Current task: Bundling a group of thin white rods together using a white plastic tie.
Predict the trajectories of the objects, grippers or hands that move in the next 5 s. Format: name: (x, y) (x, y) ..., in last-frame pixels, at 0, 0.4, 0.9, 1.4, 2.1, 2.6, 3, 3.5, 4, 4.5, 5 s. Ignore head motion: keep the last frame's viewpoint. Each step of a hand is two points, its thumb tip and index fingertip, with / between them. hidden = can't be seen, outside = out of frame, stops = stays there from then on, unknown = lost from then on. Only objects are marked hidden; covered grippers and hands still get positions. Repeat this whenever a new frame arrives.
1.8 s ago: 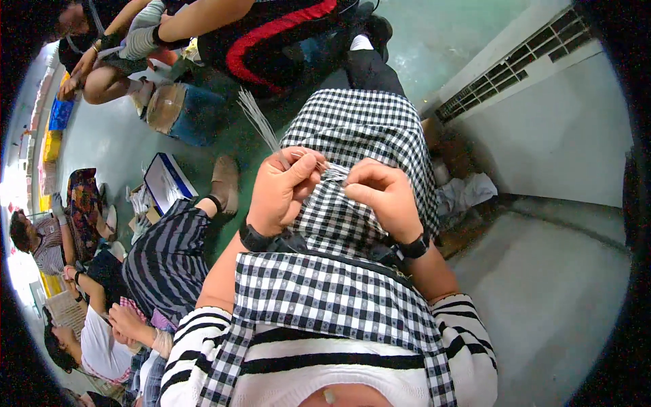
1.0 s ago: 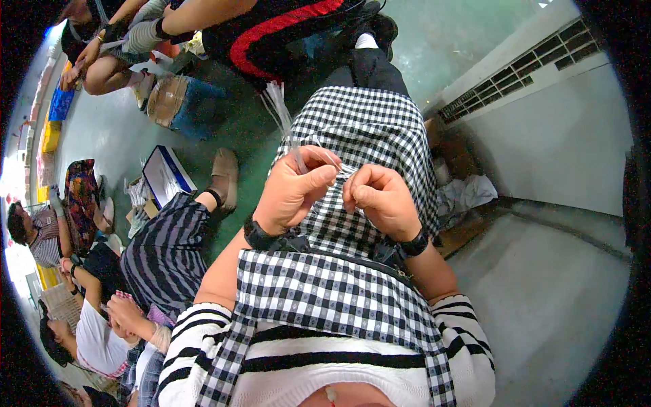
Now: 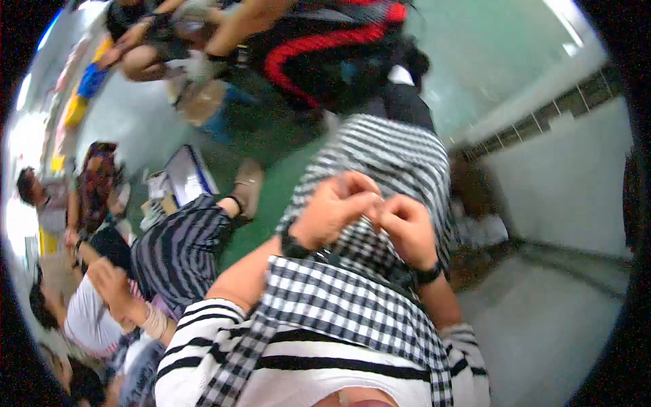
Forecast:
bundle of thin white rods: (336, 153) (356, 161) (358, 154) (354, 160) (358, 148) (346, 151) (352, 155) (361, 153) (351, 148) (340, 151) (350, 137)
left hand: (376, 197)/(377, 198) (382, 193)/(386, 196) (384, 196)/(384, 197) (380, 195)/(378, 196) (381, 190)/(378, 191) (374, 190)/(373, 189) (376, 194)/(374, 195) (384, 198)/(383, 199) (373, 187)/(372, 187) (368, 186)/(368, 186) (373, 181)/(373, 179)
right hand: (381, 214)/(384, 220) (389, 212)/(392, 219) (392, 208)/(390, 204) (381, 210)/(389, 210) (384, 211)/(394, 214) (384, 212)/(388, 221) (382, 218)/(388, 225) (396, 207)/(388, 227) (378, 215)/(389, 221) (381, 213)/(377, 226) (386, 216)/(395, 221)

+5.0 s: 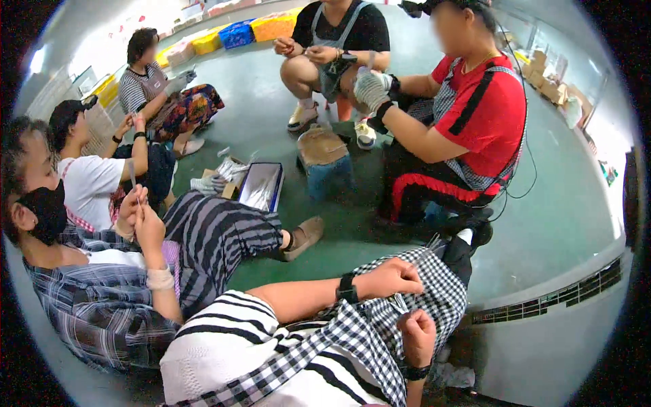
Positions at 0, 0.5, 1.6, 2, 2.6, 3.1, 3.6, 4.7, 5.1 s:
bundle of thin white rods: (423, 253) (412, 253) (398, 231) (394, 234) (396, 239) (402, 238) (422, 253) (422, 254) (415, 237)
left hand: (419, 289)/(418, 289) (414, 290)/(413, 291) (408, 274)/(403, 277) (407, 268)/(404, 270) (406, 279)/(405, 279) (407, 288)/(409, 286) (416, 290)/(414, 288) (413, 286)/(410, 284) (409, 267)/(404, 266)
right hand: (408, 319)/(412, 325) (401, 318)/(407, 324) (403, 313)/(402, 317) (402, 315)/(406, 322) (400, 315)/(403, 319) (402, 324)/(402, 330) (405, 320)/(412, 326) (410, 323)/(418, 328) (420, 323)/(428, 326)

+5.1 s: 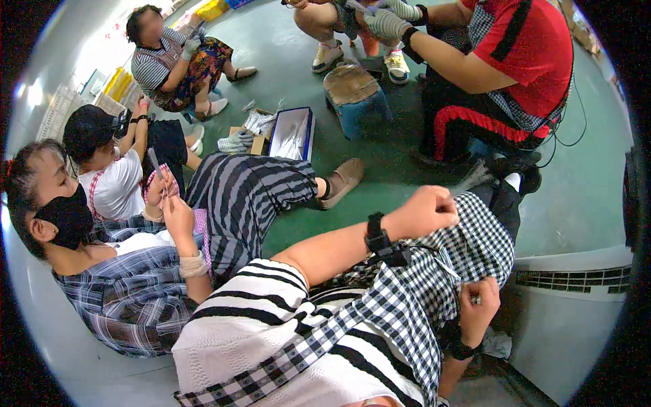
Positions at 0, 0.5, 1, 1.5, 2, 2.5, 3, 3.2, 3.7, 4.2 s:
bundle of thin white rods: (463, 186) (436, 166) (444, 197) (448, 211) (450, 217) (454, 223) (459, 225) (459, 226) (471, 243) (470, 268)
left hand: (456, 223)/(451, 221) (443, 205)/(439, 206) (450, 228)/(448, 230) (450, 236)/(451, 235) (450, 243)/(450, 244) (453, 249)/(453, 249) (456, 250)/(455, 252) (455, 251)/(455, 252) (460, 256)/(461, 265) (455, 274)/(450, 283)
right hand: (464, 288)/(472, 293) (463, 282)/(467, 280) (456, 285)/(460, 285) (443, 273)/(448, 267) (447, 271)/(448, 272) (442, 278)/(445, 276) (443, 275)/(444, 274) (441, 274)/(443, 273) (461, 266)/(461, 261) (469, 270)/(467, 266)

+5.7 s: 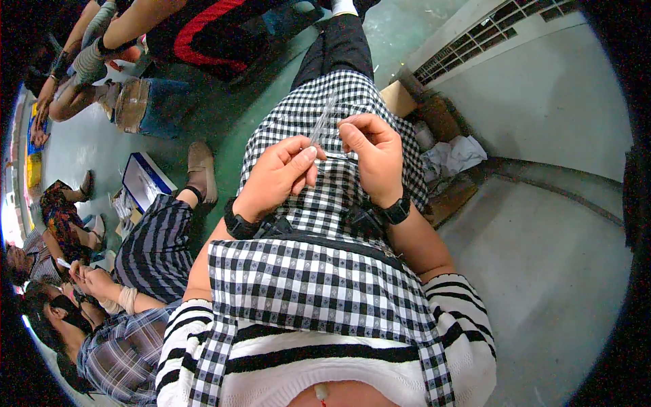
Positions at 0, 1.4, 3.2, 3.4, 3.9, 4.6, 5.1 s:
bundle of thin white rods: (319, 126) (303, 119) (296, 127) (296, 128) (281, 121) (285, 132) (280, 128)
thin white plastic tie: hidden (386, 118) (324, 146) (335, 146) (349, 116) (323, 154) (321, 153)
left hand: (313, 149)/(322, 159) (303, 142)/(309, 153) (308, 151)/(319, 166) (311, 156)/(319, 169) (301, 146)/(309, 159) (306, 148)/(310, 149) (305, 152)/(312, 155)
right hand: (344, 128)/(342, 126) (406, 105)/(395, 111) (345, 135)/(338, 122) (362, 124)/(357, 124) (392, 109)/(401, 96) (340, 139)/(339, 139) (344, 137)/(342, 133)

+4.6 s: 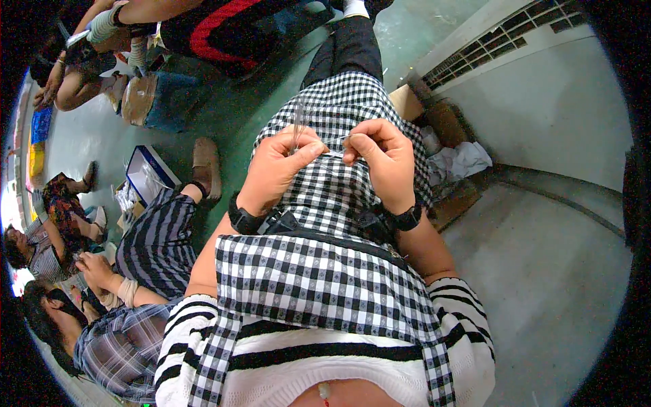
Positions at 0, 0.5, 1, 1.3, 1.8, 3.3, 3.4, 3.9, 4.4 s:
bundle of thin white rods: (297, 129) (292, 124) (274, 113) (241, 107) (260, 119) (285, 117) (298, 108) (261, 105) (284, 103)
thin white plastic tie: (335, 153) (332, 151) (317, 143) (312, 119) (296, 128) hidden hidden hidden hidden
left hand: (318, 146)/(321, 147) (316, 150)/(323, 153) (294, 138)/(299, 136) (271, 119)/(288, 114) (308, 133)/(314, 131) (326, 147)/(329, 146) (330, 146)/(332, 144) (298, 145)/(297, 146) (320, 141)/(317, 141)
right hand: (352, 138)/(351, 137) (356, 136)/(355, 132) (343, 149)/(347, 146) (344, 143)/(350, 144) (338, 151)/(344, 150) (339, 164)/(336, 162) (341, 165)/(341, 171) (318, 163)/(322, 165) (338, 154)/(336, 166)

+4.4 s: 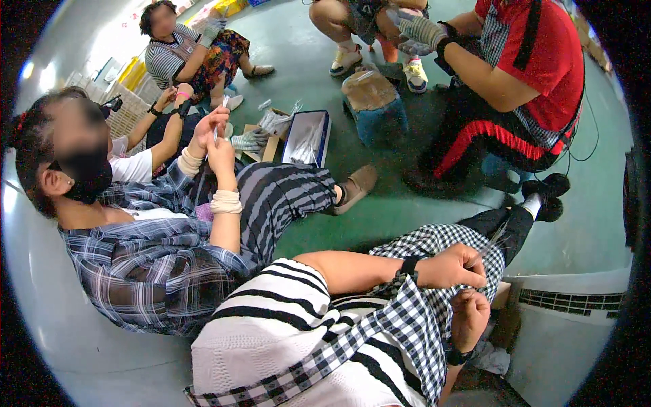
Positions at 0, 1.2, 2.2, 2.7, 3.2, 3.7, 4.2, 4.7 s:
bundle of thin white rods: (485, 248) (485, 231) (478, 228) (475, 230) (479, 229) (480, 238) (472, 216) (470, 217)
left hand: (480, 284)/(477, 282) (480, 274)/(477, 273) (477, 270)/(474, 270) (479, 263)/(476, 264) (482, 267)/(478, 268) (485, 268)/(486, 267) (478, 255)/(479, 256) (476, 254)/(475, 256)

